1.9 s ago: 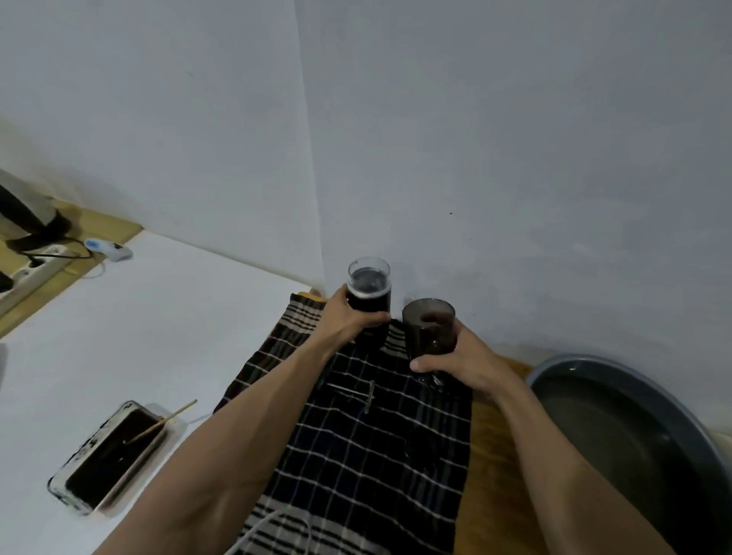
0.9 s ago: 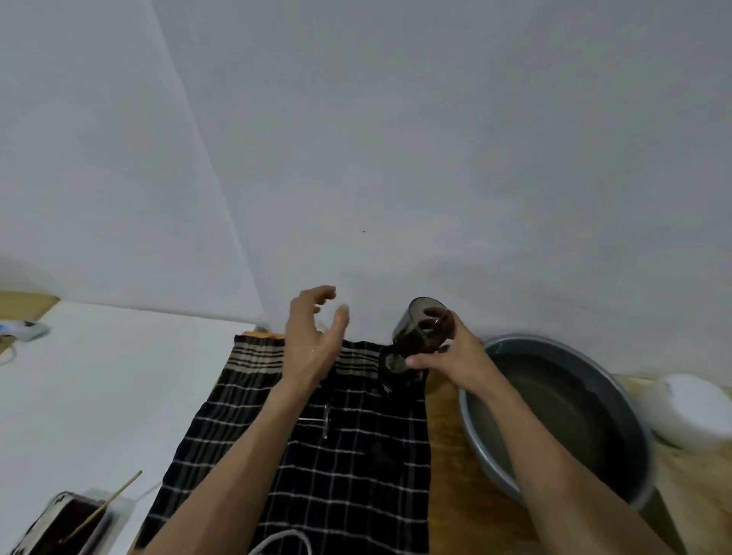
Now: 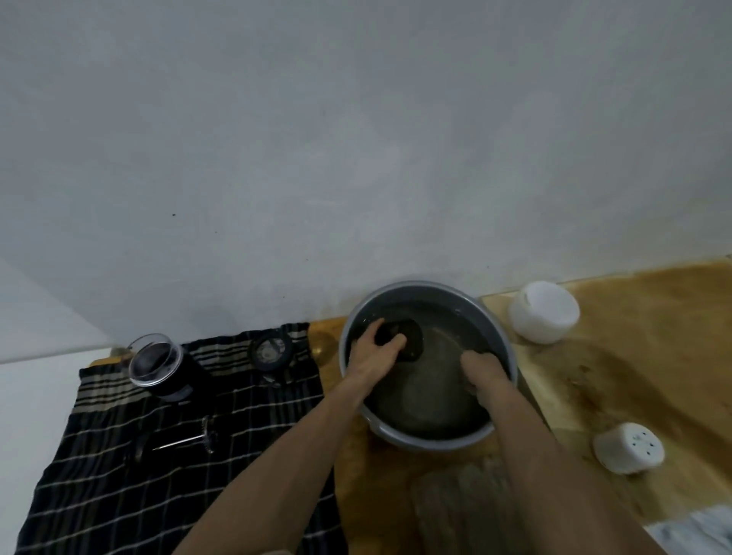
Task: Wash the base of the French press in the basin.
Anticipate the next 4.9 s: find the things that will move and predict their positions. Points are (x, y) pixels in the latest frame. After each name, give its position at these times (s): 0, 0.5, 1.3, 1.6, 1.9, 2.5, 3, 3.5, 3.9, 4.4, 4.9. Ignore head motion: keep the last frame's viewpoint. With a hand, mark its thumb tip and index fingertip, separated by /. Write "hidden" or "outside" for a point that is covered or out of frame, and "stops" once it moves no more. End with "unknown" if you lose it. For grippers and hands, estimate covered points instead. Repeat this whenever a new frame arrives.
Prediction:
smoky plastic cup with pale base: (400, 340) (400, 343) (407, 340) (407, 317) (406, 308) (401, 333) (403, 346) (400, 348) (407, 345) (420, 324) (430, 287)
left hand: (401, 332)/(381, 317) (397, 331)/(390, 328) (414, 330)/(398, 314) (425, 337)/(410, 295) (415, 338)/(408, 291) (396, 329)/(394, 328) (407, 373)/(398, 313) (408, 332)/(392, 329) (413, 338)/(401, 322) (417, 365)/(416, 286) (440, 295)/(417, 254)
right hand: (461, 364)/(455, 366) (443, 334)/(440, 337) (451, 350)/(453, 352) (454, 357)/(453, 360) (457, 361)/(452, 366) (460, 337)/(455, 337) (420, 312)/(408, 321) (451, 340)/(434, 351) (440, 312)/(430, 320) (406, 342)/(418, 316) (418, 321)/(438, 270)

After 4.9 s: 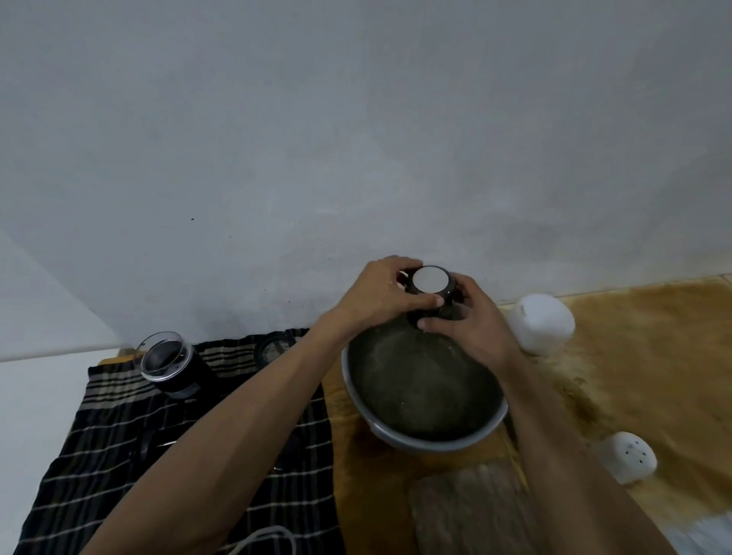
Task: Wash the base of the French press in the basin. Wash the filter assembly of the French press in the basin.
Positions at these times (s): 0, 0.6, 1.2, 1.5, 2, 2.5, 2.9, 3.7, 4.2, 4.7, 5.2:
black grinder body with clear top: (176, 368) (176, 368) (176, 368) (176, 368) (176, 368) (173, 370) (134, 349) (137, 325) (114, 312) (124, 312) (121, 311)
smoky plastic cup with pale base: (431, 292) (429, 340) (326, 342) (245, 415) (223, 480) (214, 480) stops
black round filter housing: hidden hidden hidden hidden hidden hidden hidden (184, 377) (175, 364) (175, 368) (183, 360)
left hand: (440, 299)/(420, 262) (430, 354)/(416, 301) (325, 359)/(321, 316) (239, 444)/(246, 398) (221, 509)/(220, 447) (195, 383)/(141, 363) (143, 337)/(134, 325) (139, 299)/(118, 301) (108, 282)/(106, 284) (121, 285)/(107, 289) (118, 280)/(100, 288)
right hand: (419, 324)/(439, 277) (412, 365)/(437, 322) (326, 376)/(331, 327) (245, 452)/(257, 390) (241, 504)/(237, 446) (211, 387)/(207, 358) (192, 424)/(220, 377) (169, 407)/(173, 395) (186, 371)/(183, 354) (197, 358)/(182, 360) (197, 361)/(194, 345)

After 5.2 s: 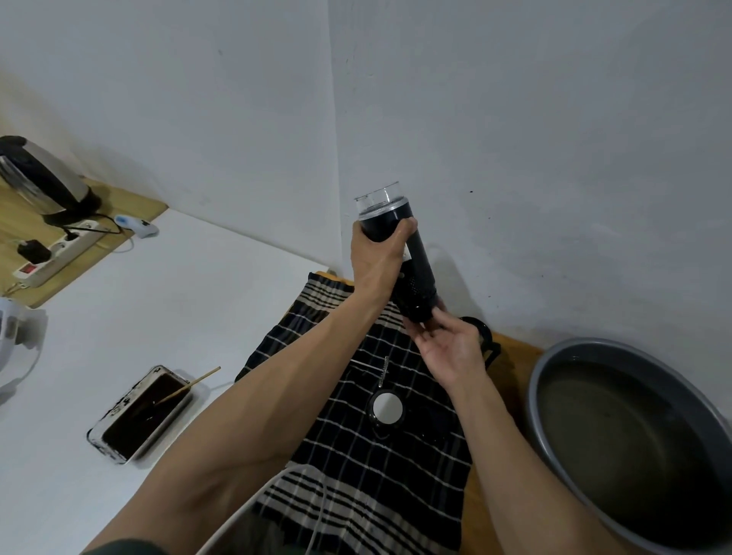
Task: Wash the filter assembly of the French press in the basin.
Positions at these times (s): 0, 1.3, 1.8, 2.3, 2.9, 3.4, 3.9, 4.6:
black grinder body with clear top: (396, 246) (382, 309) stops
small black filter insert with flip lid: hidden (441, 307) (359, 338) (348, 355) (392, 331) (521, 356) (613, 399) (592, 402)
black round filter housing: (417, 307) (439, 319) (354, 353) (343, 392) (342, 389) stops
left hand: (411, 222)/(388, 222) (396, 324)/(356, 277) (369, 368)/(354, 331) (357, 409)/(341, 376) (394, 350)/(386, 328) (538, 375)/(524, 353) (608, 428)/(610, 395) (601, 394)/(579, 392)
right hand: (425, 313)/(421, 298) (436, 328)/(443, 296) (351, 359)/(360, 331) (346, 375)/(348, 343) (384, 348)/(393, 315) (522, 376)/(520, 340) (644, 385)/(631, 386) (650, 455)/(640, 454)

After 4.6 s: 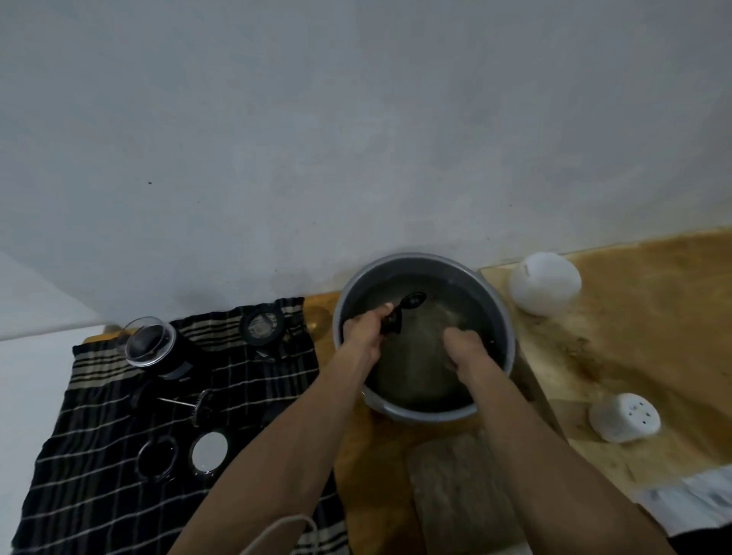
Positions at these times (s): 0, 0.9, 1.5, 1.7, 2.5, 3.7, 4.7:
small black filter insert with flip lid: (395, 317) (394, 327) (389, 316) (390, 318) (393, 318) (402, 329) (403, 297)
left hand: (395, 307)/(386, 313) (385, 311)/(393, 318) (379, 312)/(387, 298) (377, 316)/(385, 300) (380, 314)/(382, 311) (400, 323)/(389, 326) (392, 280)/(391, 287)
right hand: (441, 336)/(438, 337) (421, 306)/(407, 312) (427, 300)/(412, 308) (432, 303)/(420, 310) (454, 330)/(451, 326) (416, 344)/(403, 333) (459, 333)/(458, 333)

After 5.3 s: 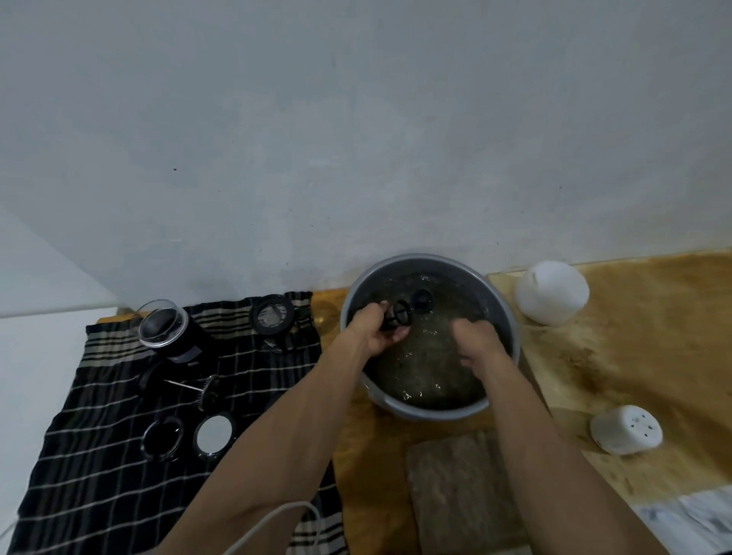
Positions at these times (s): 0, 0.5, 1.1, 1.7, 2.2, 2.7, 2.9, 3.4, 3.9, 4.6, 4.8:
small black filter insert with flip lid: (399, 314) (414, 317) (413, 300) (425, 297) (425, 296) (413, 310) (421, 292) (377, 317) (282, 423) (269, 461) (269, 461)
left hand: (389, 308)/(397, 309) (403, 304)/(403, 309) (410, 296)/(407, 277) (422, 288)/(421, 299) (416, 279)/(422, 301) (405, 306)/(414, 302) (410, 286)/(416, 282) (371, 311)/(375, 307) (283, 420)/(283, 420) (273, 438)/(268, 443) (198, 399)/(198, 408)
right hand: (450, 328)/(448, 330) (443, 313)/(435, 307) (421, 316)/(420, 305) (430, 307)/(441, 295) (427, 300)/(428, 291) (422, 314)/(420, 300) (437, 284)/(436, 274) (394, 307)/(392, 300) (305, 408)/(303, 398) (299, 430)/(301, 423) (263, 393)/(263, 389)

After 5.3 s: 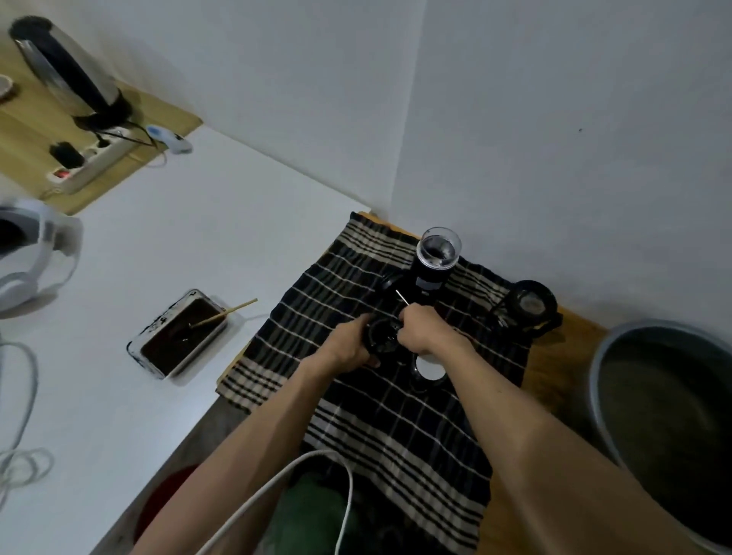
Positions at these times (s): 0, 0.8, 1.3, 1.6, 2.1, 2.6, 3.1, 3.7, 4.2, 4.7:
black round filter housing: (382, 336) (608, 328) (651, 387) (643, 392) (660, 389) (643, 380) (652, 391) (641, 397) (644, 396) (679, 379)
left hand: (375, 366)/(373, 323) (580, 289)/(570, 338) (654, 361)/(648, 375) (649, 369)/(634, 375) (681, 386)/(667, 365) (661, 352)/(651, 370) (673, 403)/(676, 370) (643, 369)/(637, 380) (675, 388)/(662, 389) (693, 368)/(674, 367)
right hand: (402, 332)/(404, 334) (634, 326)/(625, 315) outside/(726, 441) (717, 419)/(691, 416) outside/(724, 447) outside/(698, 388) (720, 454)/(702, 451) outside/(729, 456) outside/(703, 388) (723, 457)/(702, 454)

